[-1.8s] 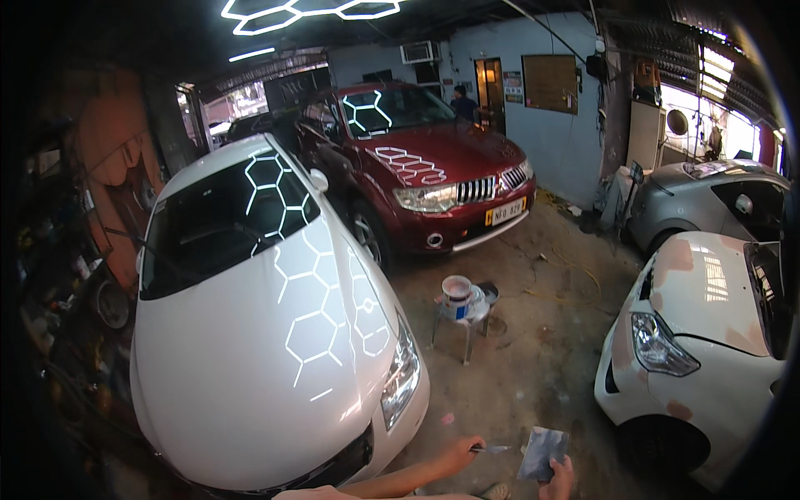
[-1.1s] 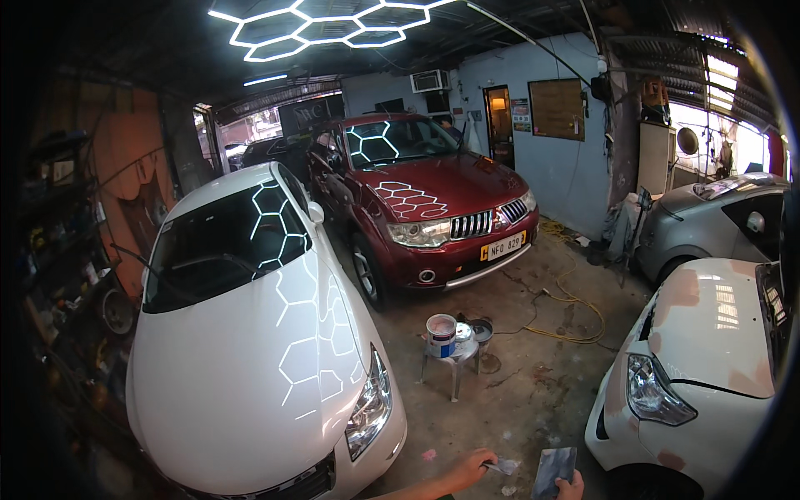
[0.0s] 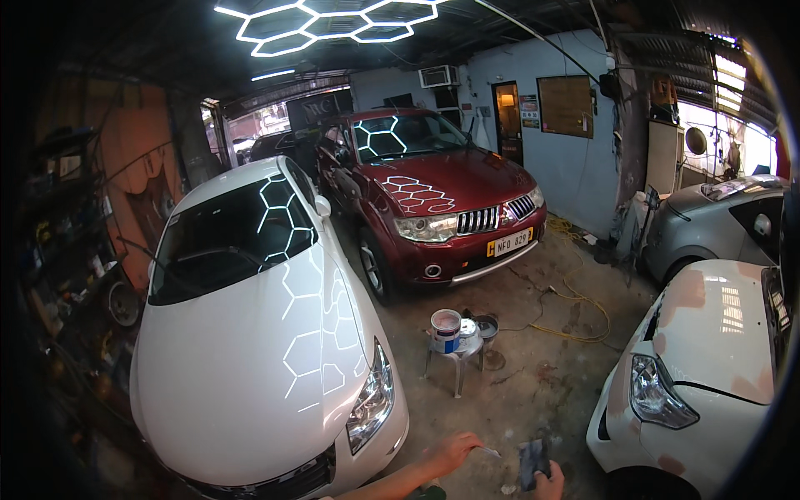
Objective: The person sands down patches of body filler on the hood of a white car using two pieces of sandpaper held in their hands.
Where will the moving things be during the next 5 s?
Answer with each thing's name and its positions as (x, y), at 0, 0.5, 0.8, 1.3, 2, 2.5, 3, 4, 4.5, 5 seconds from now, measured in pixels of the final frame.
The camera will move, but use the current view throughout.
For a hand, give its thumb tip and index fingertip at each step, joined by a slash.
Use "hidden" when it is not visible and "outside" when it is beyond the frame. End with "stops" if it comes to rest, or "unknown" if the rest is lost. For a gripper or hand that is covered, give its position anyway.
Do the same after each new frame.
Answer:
grey sheet with pinkish filler dust: (489, 451) (497, 447) (494, 430) (493, 445) (461, 443) (553, 435) (511, 446) (490, 443) (498, 427) (490, 420)
blue-grey rectangular sheet: (534, 462) (552, 471) (540, 474) (529, 468) outside (546, 418) (562, 432) (500, 453) (465, 474) (459, 464)
left hand: (471, 450)/(480, 444) (481, 445)/(488, 442) (476, 436)/(484, 435) (473, 451)/(479, 451) (440, 446)/(444, 435) (536, 466)/(543, 447) (500, 464)/(513, 446) (495, 465)/(504, 428) (487, 455)/(498, 420) (466, 451)/(492, 415)
right hand: (540, 475)/(540, 463) (553, 486)/(561, 474) (546, 486)/(545, 471) (531, 472)/(531, 459) outside (559, 448)/(559, 446) (578, 444)/(565, 428) (500, 459)/(504, 442) (481, 476)/(470, 463) (471, 469)/(464, 455)

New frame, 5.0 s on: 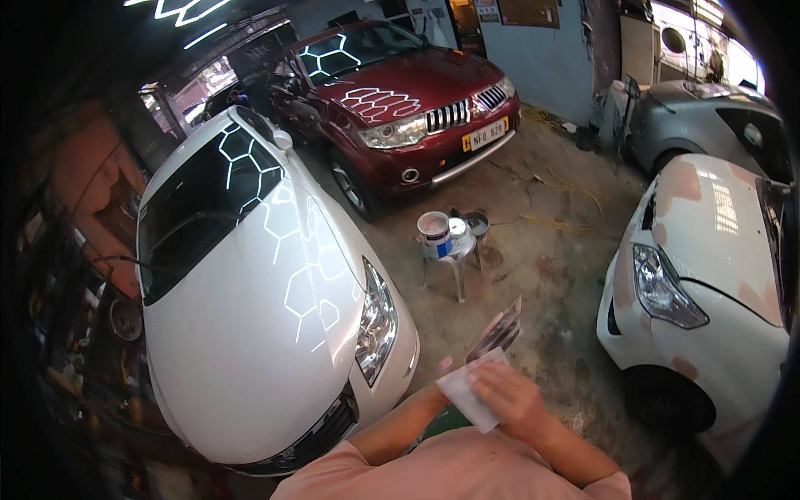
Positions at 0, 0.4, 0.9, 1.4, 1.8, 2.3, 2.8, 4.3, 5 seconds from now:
grey sheet with pinkish filler dust: (498, 331) (480, 345) (480, 339) (488, 334) (470, 346) (487, 320) (507, 349) (503, 366) (487, 333)
blue-grey rectangular sheet: (472, 390) (503, 333) (493, 349) (492, 352) (490, 351) (505, 350) (529, 354) (559, 326) (553, 329)
left hand: (479, 372)/(499, 325) (491, 365)/(490, 331) (489, 373)/(485, 321) (490, 377)/(497, 332) (464, 359)/(475, 332) (490, 332)/(493, 315) (519, 362)/(511, 319) (503, 370)/(506, 347) (472, 324)/(493, 316)
right hand: (488, 394)/(476, 379) (508, 346)/(507, 322) (494, 365)/(491, 342) (492, 360)/(496, 338) (500, 366)/(501, 340) (500, 362)/(497, 346) (521, 363)/(517, 350) (552, 339)/(551, 326) (543, 344)/(546, 320)

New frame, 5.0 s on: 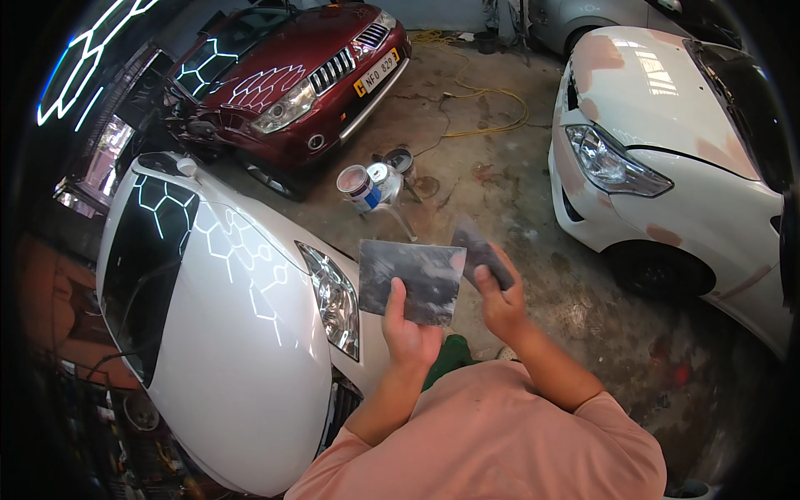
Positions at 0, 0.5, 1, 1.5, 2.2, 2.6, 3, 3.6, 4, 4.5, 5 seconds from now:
grey sheet with pinkish filler dust: (411, 281) (429, 278) (436, 286) (437, 289) (434, 294) (444, 297) (445, 293) (464, 289) (464, 270) (532, 316) (574, 316)
blue-grey rectangular sheet: (481, 254) (456, 307) (453, 280) (451, 283) (502, 326) (495, 291) (514, 257) (488, 260) (507, 305) (564, 318) (606, 330)
left hand: (389, 280)/(413, 260) (420, 302)/(418, 266) (453, 303)/(441, 263) (448, 315)/(446, 280) (404, 292)/(429, 288) (439, 318)/(444, 286) (444, 317)/(444, 284) (466, 301)/(462, 292) (454, 287)/(456, 275) (505, 309)/(507, 310) (563, 312)/(565, 316)
right hand: (475, 276)/(470, 247) (449, 321)/(443, 292) (461, 306)/(444, 287) (450, 298)/(443, 277) (498, 324)/(495, 299) (500, 303)/(493, 281) (508, 255)/(513, 243) (489, 243)/(499, 228) (509, 289)/(507, 283) (572, 300)/(567, 298) (620, 317)/(614, 312)

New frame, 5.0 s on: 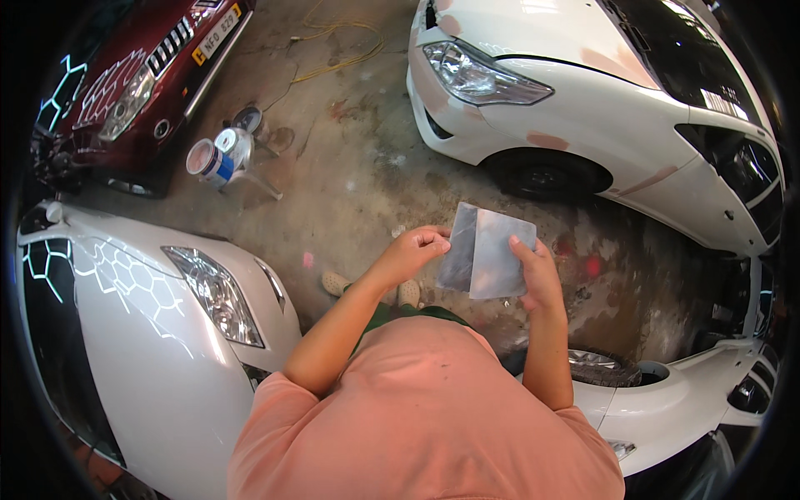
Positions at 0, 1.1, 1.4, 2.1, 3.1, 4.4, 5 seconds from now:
grey sheet with pinkish filler dust: (459, 247) (349, 338) (288, 363) (302, 261) (304, 299) (314, 328) (312, 338)
blue-grey rectangular sheet: (501, 255) (386, 316) (321, 344) (337, 282) (300, 378) (316, 363) (368, 287)
left hand: (444, 245)/(448, 248) (336, 208)/(359, 184) (293, 245)/(307, 223) (337, 334)/(336, 288) (328, 330)/(316, 289) (336, 355)/(334, 313) (300, 346)/(302, 323)
right hand: (514, 239)/(505, 233) (395, 294)/(374, 277) (325, 330)/(312, 311) (358, 290)/(349, 270) (315, 364)/(283, 359) (313, 356)/(297, 338) (363, 276)/(385, 242)

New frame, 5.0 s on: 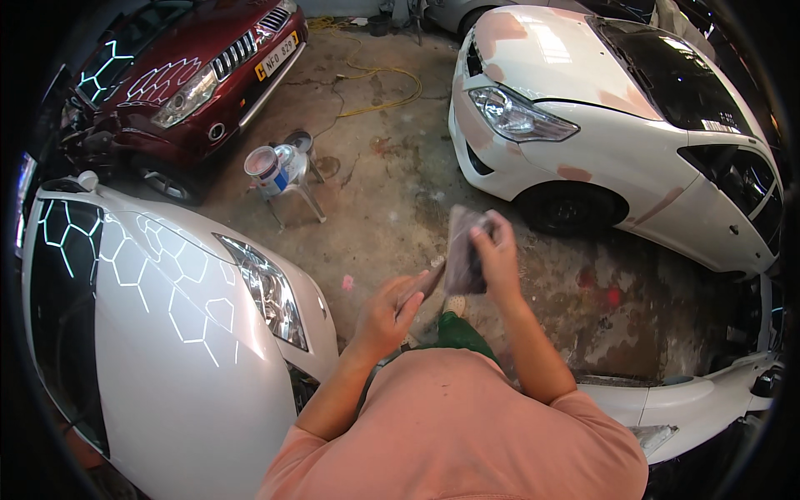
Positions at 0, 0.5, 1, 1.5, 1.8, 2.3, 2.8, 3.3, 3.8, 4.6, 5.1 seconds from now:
grey sheet with pinkish filler dust: (422, 286) (441, 244) (447, 287) (480, 240) (397, 277) (378, 306) (363, 300) (438, 190) (466, 138) (436, 117) (425, 116)
blue-grey rectangular sheet: (468, 250) (469, 279) (482, 299) (495, 278) (420, 310) (404, 306) (392, 305) (452, 224) (477, 149) (472, 132) (487, 150)
left hand: (412, 292)/(411, 275) (434, 305)/(435, 306) (390, 268)/(403, 266) (420, 274)/(416, 248) (379, 220)/(395, 207) (355, 219)/(372, 209) (374, 213)/(376, 201) (405, 258)/(393, 242) (437, 199)/(431, 200) (426, 120)/(425, 118) (448, 105)/(451, 111)
right hand: (470, 235)/(480, 216) (479, 260)/(469, 256) (483, 281)/(482, 278) (510, 249)/(497, 241) (420, 283)/(405, 274) (396, 303)/(381, 281) (389, 295)/(382, 278) (457, 197)/(450, 188) (492, 142)/(488, 136) (490, 130)/(487, 130) (498, 142)/(472, 140)

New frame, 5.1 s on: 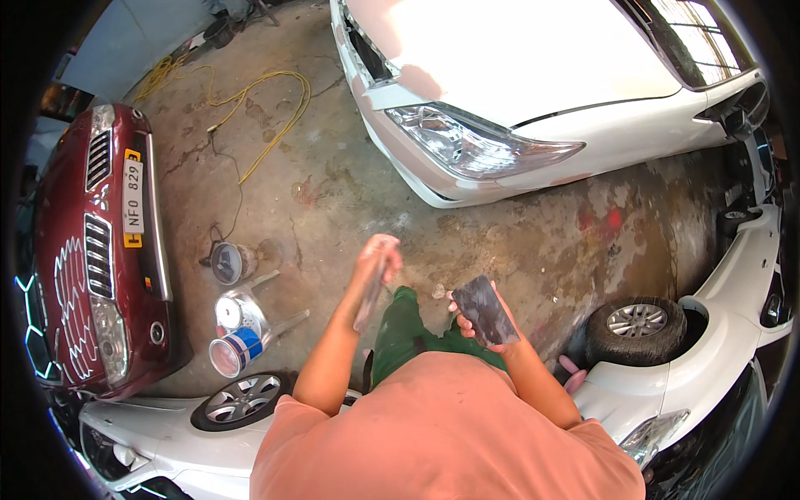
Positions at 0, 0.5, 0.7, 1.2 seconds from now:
grey sheet with pinkish filler dust: (371, 294) (464, 307) (460, 283) (440, 252)
blue-grey rectangular sheet: (485, 311) (517, 288) (502, 266) (467, 231)
left hand: (390, 243)/(400, 246) (494, 271)/(494, 262) (485, 254)/(487, 251) (453, 227)/(454, 223)
right hand: (493, 281)/(455, 294) (519, 265)/(494, 279) (510, 246)/(483, 258) (471, 246)/(466, 229)

